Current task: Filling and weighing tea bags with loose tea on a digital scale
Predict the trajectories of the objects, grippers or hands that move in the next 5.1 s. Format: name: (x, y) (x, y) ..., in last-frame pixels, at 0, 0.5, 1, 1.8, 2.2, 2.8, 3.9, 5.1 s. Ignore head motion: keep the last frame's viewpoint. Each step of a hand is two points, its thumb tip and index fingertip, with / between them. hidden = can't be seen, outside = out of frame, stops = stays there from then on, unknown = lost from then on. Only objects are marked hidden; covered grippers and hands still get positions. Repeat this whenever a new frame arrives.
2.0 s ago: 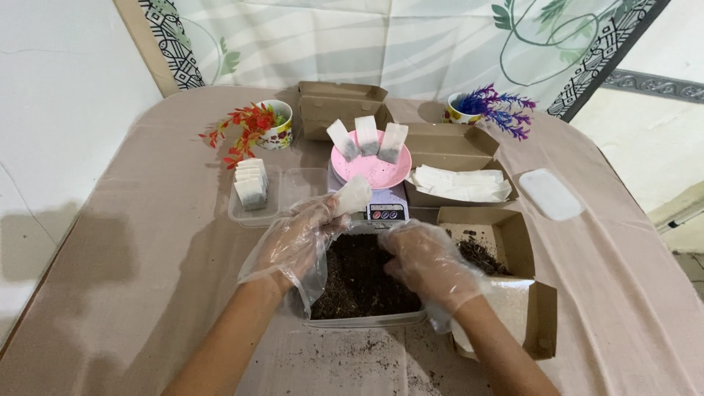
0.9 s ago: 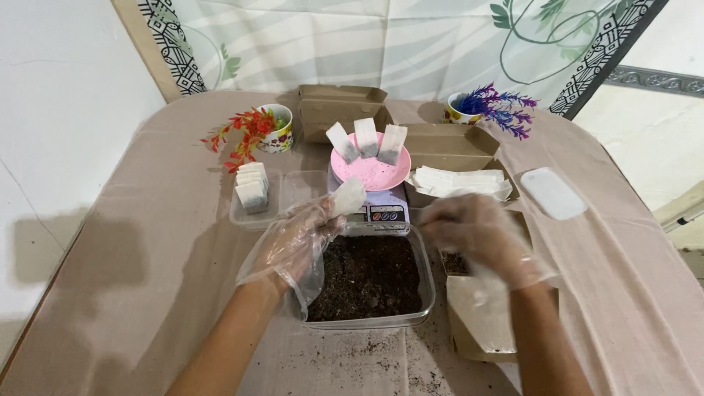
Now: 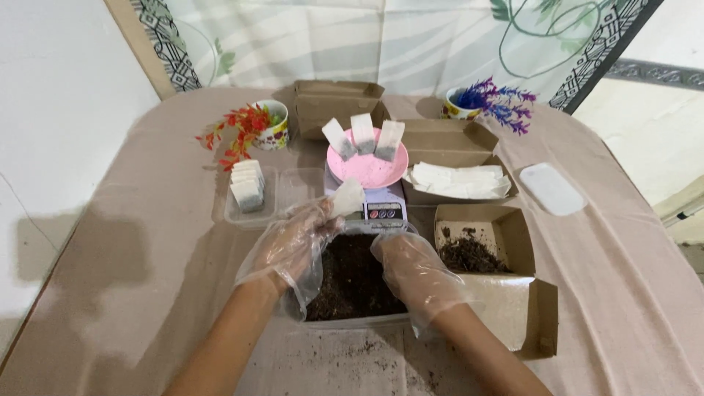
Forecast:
left hand: (324, 211)/(331, 208) (323, 211)/(330, 206) (323, 206)/(332, 201) (317, 202)/(326, 198) (316, 206)/(328, 196) (312, 199)/(325, 197) (328, 205)/(331, 201) (324, 206)/(331, 200)
right hand: (386, 261)/(386, 264) (389, 249)/(385, 255) (449, 226)/(439, 221) (385, 243)/(384, 242) (396, 239)/(404, 227) (389, 238)/(388, 246) (361, 260)/(359, 240) (390, 281)/(378, 260)

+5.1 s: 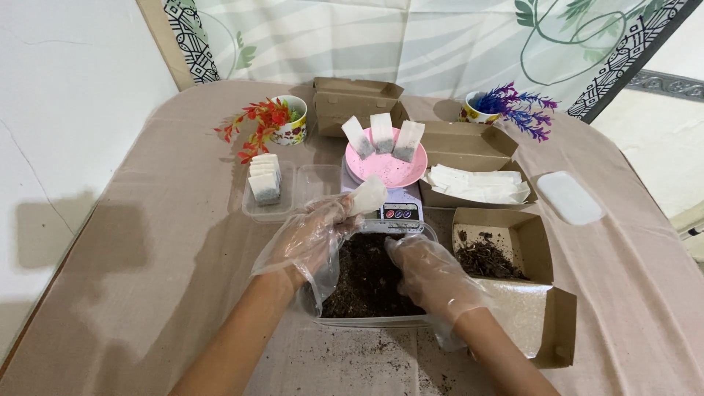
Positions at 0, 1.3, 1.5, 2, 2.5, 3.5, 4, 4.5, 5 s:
white paper tea bag: (368, 196) (391, 232) (393, 232) (394, 235) (382, 221) (385, 224) (391, 231) (387, 220) (397, 220)
left hand: (343, 206)/(349, 200) (354, 241)/(361, 235) (381, 228)/(376, 233) (380, 232)/(375, 234) (365, 220)/(371, 220) (374, 218)/(375, 220) (370, 225)/(371, 222) (367, 212)/(370, 217) (371, 241)/(379, 224)
right hand: (405, 284)/(394, 262) (421, 232)/(411, 220) (418, 237)/(408, 223) (407, 231)/(404, 224) (423, 263)/(400, 252) (425, 239)/(418, 229) (406, 231)/(406, 230) (395, 245)/(401, 228) (394, 228)/(403, 222)

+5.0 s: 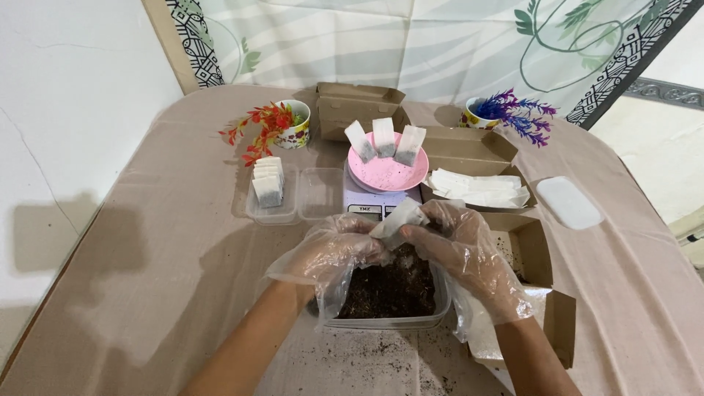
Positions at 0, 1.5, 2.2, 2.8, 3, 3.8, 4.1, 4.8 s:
white paper tea bag: (398, 222) (378, 214) (393, 225) (388, 217) (389, 215) (397, 208) (396, 211) (396, 216)
left hand: (372, 243)/(380, 226) (381, 227)/(378, 224) (377, 235)/(378, 224) (400, 240)/(383, 216) (389, 216)/(375, 209) (374, 217)/(360, 221) (384, 234)/(367, 220) (405, 231)/(391, 224)
right hand: (395, 230)/(404, 225) (395, 256)/(385, 251) (387, 232)/(387, 231) (386, 226)/(396, 214) (393, 225)/(402, 215) (411, 213)/(419, 217) (391, 216)/(409, 206) (392, 221)/(401, 210)

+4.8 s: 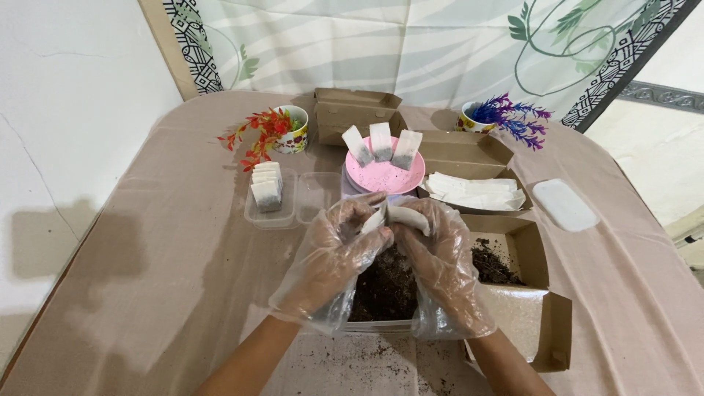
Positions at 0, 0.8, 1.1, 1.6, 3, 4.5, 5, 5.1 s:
white paper tea bag: (393, 218) (399, 214) (399, 226) (393, 255) (397, 160) (415, 161) stops
white paper tea bag: (381, 142) (381, 142) (381, 142) (381, 142) (381, 142) (379, 210) (380, 203) (381, 202)
left hand: (401, 232)/(388, 225) (397, 226)/(382, 218) (415, 248)/(415, 240) (379, 220)/(374, 223) (358, 216)/(359, 215) (365, 218)/(372, 215) (373, 221)/(371, 205) (382, 226)/(374, 206)
right hand: (390, 223)/(398, 212) (403, 232)/(405, 211) (408, 212)/(400, 231) (398, 249)/(405, 247) (384, 141)/(382, 116) (389, 224)/(393, 230) (388, 214)/(383, 214) (389, 215)/(386, 214)

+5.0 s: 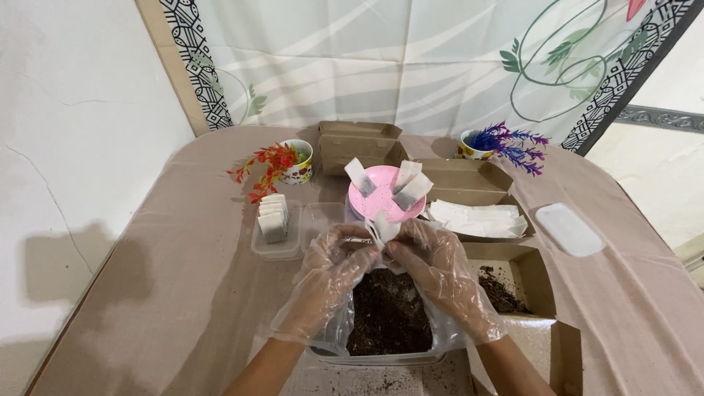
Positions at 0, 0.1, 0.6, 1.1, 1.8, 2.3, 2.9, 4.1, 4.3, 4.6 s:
white paper tea bag: (382, 232) (382, 231) (378, 227) (383, 226) (380, 244) (383, 261) (385, 260) (382, 259) (377, 265) (383, 258)
left hand: (374, 252)/(372, 235) (382, 257)/(374, 237) (370, 246)/(360, 230) (377, 255)/(379, 247) (380, 253)/(380, 242) (377, 251)/(381, 253) (378, 251)/(380, 245) (381, 251)/(384, 240) (373, 246)/(375, 237) (384, 257)/(383, 238)
right hand: (388, 244)/(383, 244) (389, 246)/(386, 244) (394, 246)/(410, 217) (390, 251)/(384, 244) (390, 247)/(384, 241) (394, 253)/(397, 248) (395, 258)/(414, 223) (390, 247)/(386, 244) (394, 247)/(386, 242) (390, 253)/(386, 238)

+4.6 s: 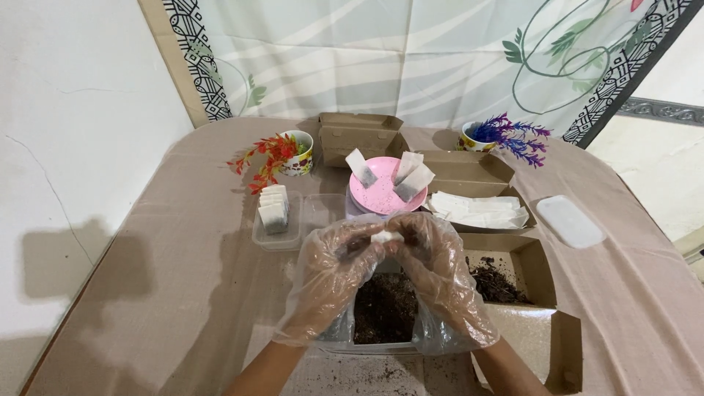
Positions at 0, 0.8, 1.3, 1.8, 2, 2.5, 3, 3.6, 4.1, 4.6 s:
white paper tea bag: (386, 247) (382, 253) (385, 249) (292, 218) (265, 211) (268, 220) stops
white paper tea bag: (361, 168) (361, 168) (361, 168) (361, 168) (361, 168) (361, 168) (357, 167) (364, 180) (381, 234) (379, 236)
left hand: (388, 246)/(386, 228) (385, 248)/(383, 243) (390, 262)/(390, 264) (399, 320)/(387, 319) (397, 320)/(380, 319) (395, 325)/(381, 315) (393, 316)/(382, 316) (370, 256)/(358, 220) (383, 252)/(388, 242) (389, 247)/(382, 241)
right hand: (393, 243)/(389, 228) (394, 242)/(390, 242) (391, 242)/(394, 235) (296, 211)/(303, 215) (276, 208)/(282, 207) (273, 210)/(276, 197) (364, 149)/(333, 135) (372, 159)/(371, 167) (376, 238)/(376, 237) (386, 233)/(386, 230)

